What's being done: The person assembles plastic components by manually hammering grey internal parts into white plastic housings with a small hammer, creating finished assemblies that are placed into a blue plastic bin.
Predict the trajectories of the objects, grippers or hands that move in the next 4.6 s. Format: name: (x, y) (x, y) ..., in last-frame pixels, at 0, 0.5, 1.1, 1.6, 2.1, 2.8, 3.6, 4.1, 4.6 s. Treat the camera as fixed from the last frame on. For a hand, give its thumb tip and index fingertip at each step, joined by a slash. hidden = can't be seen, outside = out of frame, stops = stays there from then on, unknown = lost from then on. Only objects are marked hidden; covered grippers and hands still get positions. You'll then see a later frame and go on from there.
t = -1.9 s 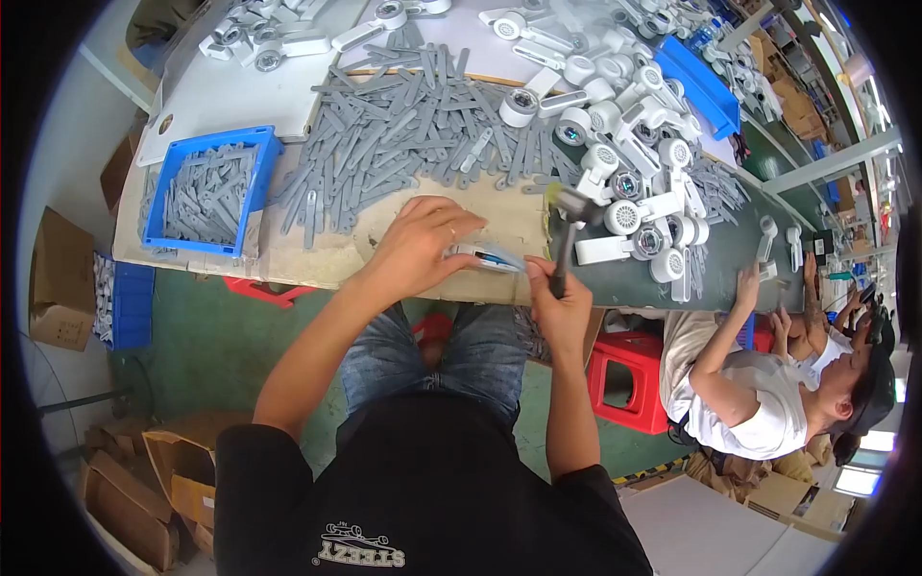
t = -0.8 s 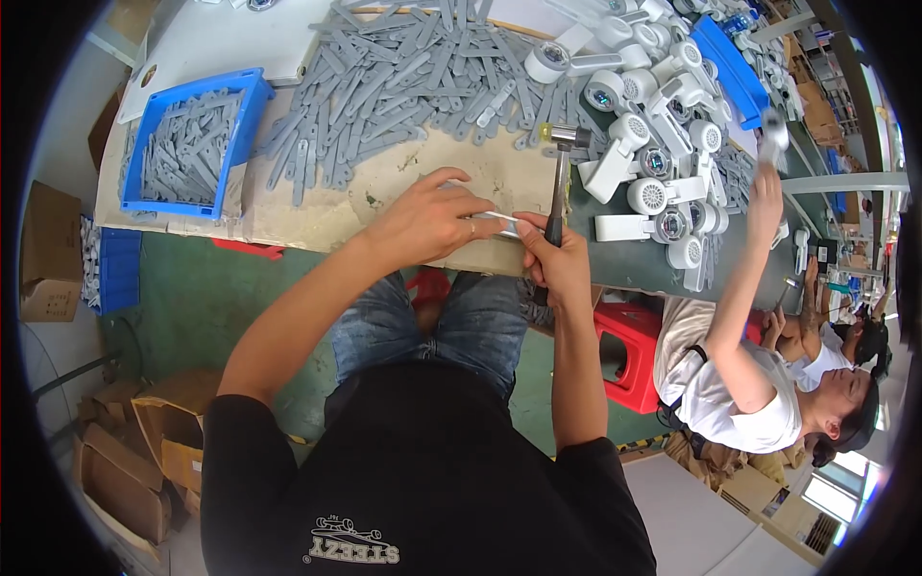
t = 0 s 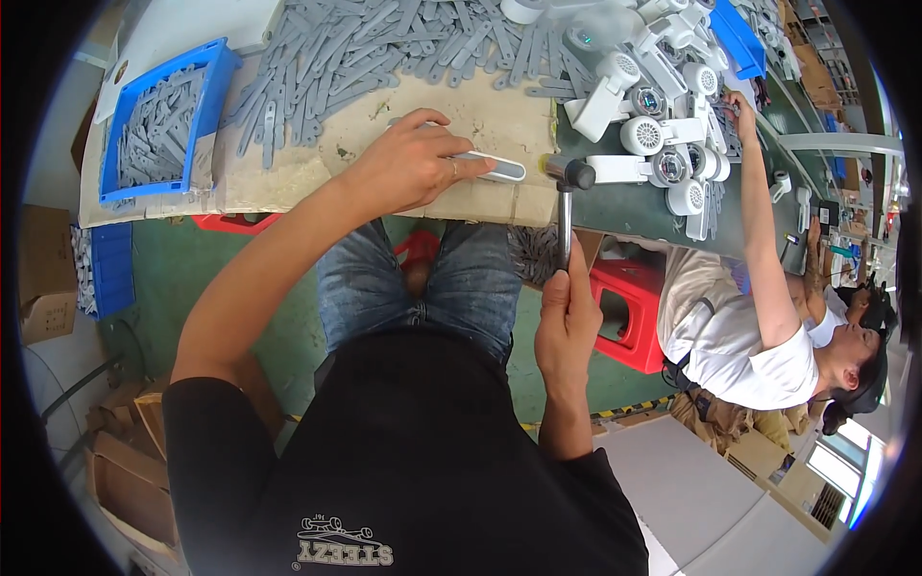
small hammer with yellow tip: (565, 220) (537, 212) (568, 98) (573, 112) (515, 140) (495, 139) (482, 156) (456, 178) (566, 130)
white handheld fan housing: (470, 161) (469, 155) (459, 145) (440, 108) (455, 112) (454, 111) (449, 123) stops
grey plastic cover strip: (496, 167) (492, 162) (460, 170) (417, 118) (434, 121) (436, 121) (421, 135) (443, 124) (433, 127)
left hand: (458, 172)/(490, 167) (463, 168)/(491, 161) (454, 150)/(473, 152) (393, 149)/(403, 122) (411, 151)/(419, 126) (412, 155)/(420, 129) (419, 156)/(372, 80) (433, 162)/(369, 84) (423, 152)/(420, 112)
right hand: (557, 274)/(569, 236) (539, 262)/(549, 230) (568, 135)/(558, 116) (572, 152)/(562, 126) (525, 210)/(534, 165) (527, 200)/(532, 155) (498, 218)/(497, 164) (479, 228)/(469, 179) (566, 182)/(566, 151)

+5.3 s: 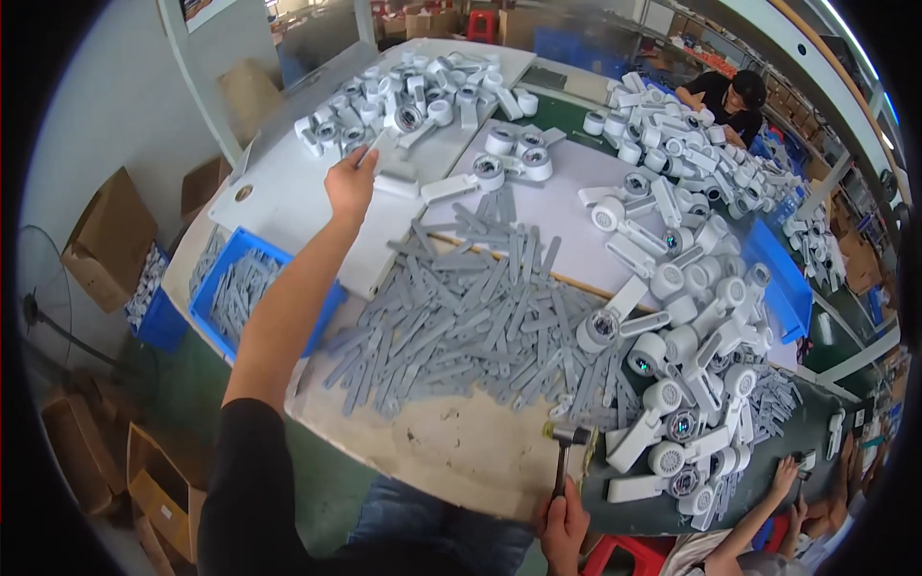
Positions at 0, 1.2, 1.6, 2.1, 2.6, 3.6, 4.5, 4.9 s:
small hammer with yellow tip: (562, 465) (585, 449) (544, 437) (508, 485) (500, 486) (502, 465) (546, 459) (532, 462)
white handheld fan housing: (612, 314) (502, 435) (488, 454) (510, 462) stops
left hand: (375, 152)/(364, 147) (477, 405)/(494, 407) (473, 433)/(485, 423) (501, 468)/(509, 464) stops
right hand: (558, 498)/(559, 477) (537, 487)/(588, 447) (523, 473)/(539, 454) (524, 504)/(523, 470) (520, 503)/(527, 468) (518, 496)/(526, 462) (543, 494)/(543, 463) (540, 496)/(538, 465)

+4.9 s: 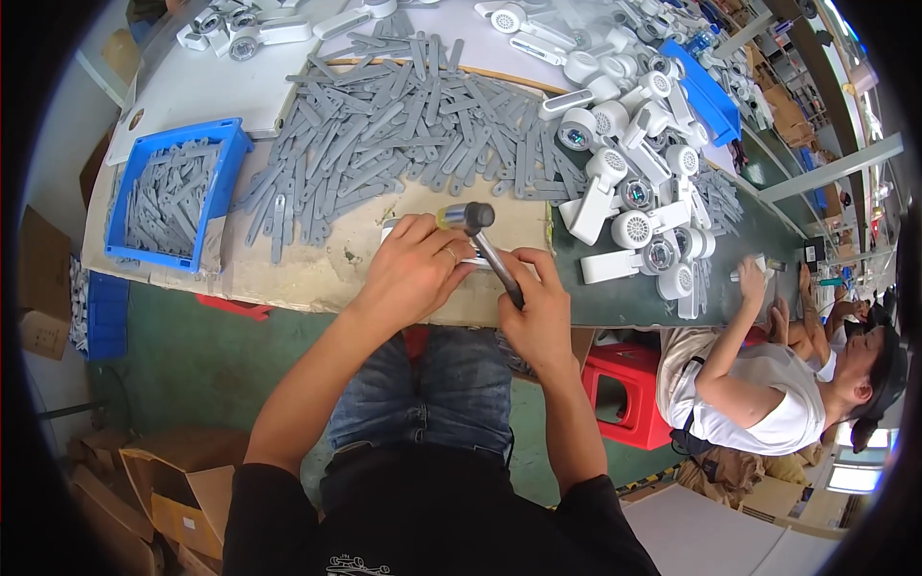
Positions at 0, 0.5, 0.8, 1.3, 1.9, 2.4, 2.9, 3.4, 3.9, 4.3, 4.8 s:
small hammer with yellow tip: (493, 256) (534, 229) (572, 233) (558, 239) (581, 242) (625, 275) (624, 265) (521, 224) (517, 217) (522, 225) (540, 277)
white handheld fan housing: (470, 256) (458, 253) (435, 251) (435, 251) (485, 259) (425, 250) (425, 249) (429, 252) (444, 253) (452, 254) (456, 253)
grey plastic cover strip: hidden hidden hidden (448, 54) (514, 261) (558, 277) (548, 269) (464, 255) (470, 259) (474, 261) (480, 258)
left hand: (465, 271)/(466, 254) (451, 268)/(455, 253) (441, 207)/(446, 178) (439, 68)/(428, 65) (447, 259)/(488, 236) (495, 278)/(529, 215) (484, 281)/(520, 207) (441, 269)/(440, 217) (438, 271)/(448, 259) (437, 271)/(464, 265) (446, 266)/(478, 256)
right hand: (513, 298)/(500, 256) (533, 281)/(520, 245) (540, 270)/(536, 250) (533, 277)/(528, 257) (558, 262)/(531, 251) (574, 296)/(571, 284) (574, 286)/(570, 275) (495, 259)/(491, 250) (492, 260)/(490, 253) (491, 259)/(480, 255) (547, 318)/(546, 287)

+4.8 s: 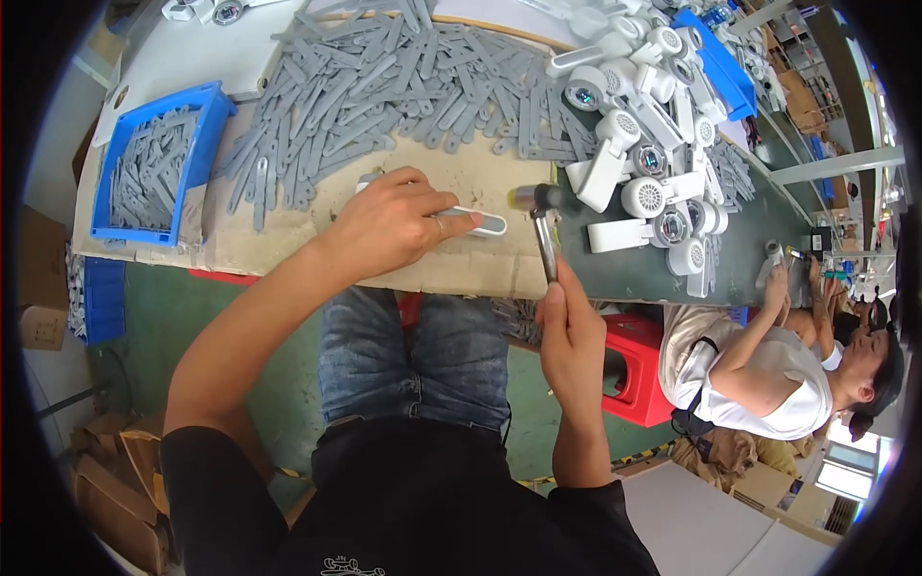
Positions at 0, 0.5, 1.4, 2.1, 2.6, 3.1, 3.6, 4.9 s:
small hammer with yellow tip: (546, 245) (531, 269) (566, 256) (528, 236) (584, 247) (533, 244) (552, 259) (559, 193)
white handheld fan housing: (454, 216) (459, 220) (482, 207) (482, 203) (487, 206) (490, 210) (479, 212) (384, 150)
grey plastic cover strip: (481, 222) (484, 226) (465, 212) (463, 207) (466, 210) (470, 213) (451, 217) (368, 165)
left hand: (443, 231)/(479, 220) (447, 230)/(478, 219) (431, 247)/(445, 225) (432, 235)/(447, 215) (431, 237)/(446, 218) (430, 236)/(446, 216) (431, 242)/(441, 200) (344, 195)/(341, 166)
right hand: (552, 289)/(552, 255) (544, 313)/(550, 277) (564, 321)/(571, 282) (552, 308)/(562, 260) (572, 318)/(585, 270) (555, 308)/(561, 262) (549, 324)/(560, 275) (561, 241)/(557, 209)

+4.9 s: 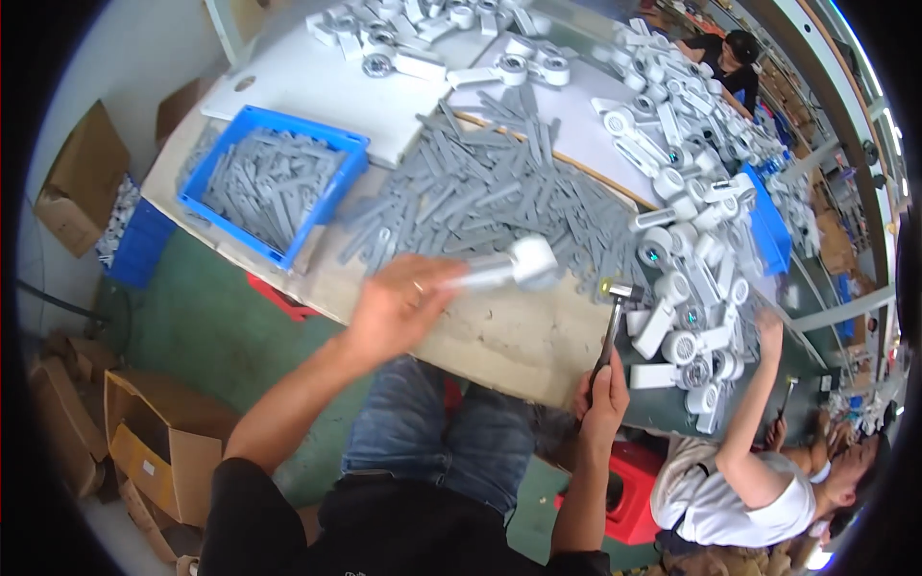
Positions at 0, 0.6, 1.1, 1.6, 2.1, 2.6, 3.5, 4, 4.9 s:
small hammer with yellow tip: (612, 328) (587, 361) (567, 396) (565, 378) (605, 356) (609, 379) (576, 336) (571, 336) (629, 351)
white handheld fan housing: (501, 268) (382, 25) hidden hidden hidden hidden hidden hidden hidden
white handheld fan housing: hidden hidden hidden (718, 221) (555, 338) (564, 361) (532, 339) (527, 345) (529, 346)
left hand: (452, 291)/(460, 266) (370, 22)/(362, 25) (594, 199)/(615, 183) (684, 228)/(684, 203) (527, 331)/(567, 297) (535, 372)/(560, 349) (521, 371)/(541, 357) (498, 353)/(520, 296) (575, 208)/(578, 203)
right hand: (605, 369)/(607, 341) (583, 390)/(581, 369) (551, 395)/(562, 371) (552, 383)/(560, 361) (562, 379)/(567, 358) (553, 382)/(571, 355) (551, 368)/(547, 354) (547, 377)/(556, 353) (586, 364)/(584, 356)

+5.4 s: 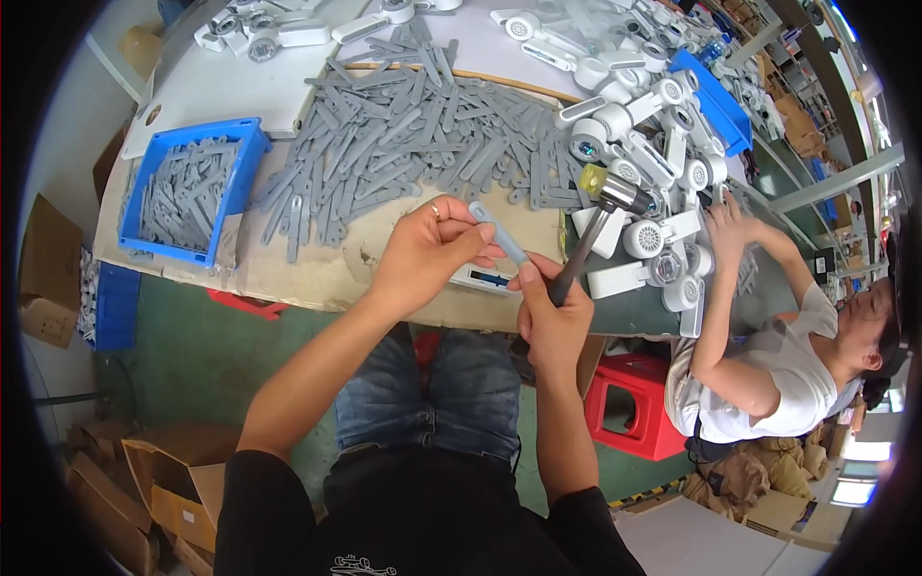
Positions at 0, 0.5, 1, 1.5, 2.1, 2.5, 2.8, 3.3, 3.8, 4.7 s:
small hammer with yellow tip: (588, 239) (563, 247) (536, 241) (547, 233) (546, 251) (544, 313) (558, 319) (639, 329) (551, 281) (498, 283)
white handheld fan housing: (461, 275) (449, 269) (459, 274) (464, 273) (472, 269) (478, 270) (480, 269) (478, 241) (471, 243) (465, 244)
grey plastic cover strip: (500, 235) (491, 276) (487, 279) (486, 278) (497, 275) (499, 273) (503, 273) (470, 244) (458, 248) (445, 254)
left hand: (483, 228)/(478, 225) (462, 289)/(469, 236) (459, 289)/(469, 264) (456, 289)/(464, 271) (460, 281)/(493, 278) (460, 279)/(494, 276) (464, 282)/(494, 273) (439, 276)/(458, 260) (432, 271)/(446, 251) (438, 272)/(415, 198)
right hand: (528, 270)/(524, 256) (528, 286)/(526, 280) (514, 285)/(509, 275) (510, 276)/(502, 273) (552, 299)/(550, 277) (558, 360)/(562, 329) (556, 358)/(562, 325) (605, 373)/(611, 329) (545, 345)/(551, 306) (517, 341)/(518, 300)

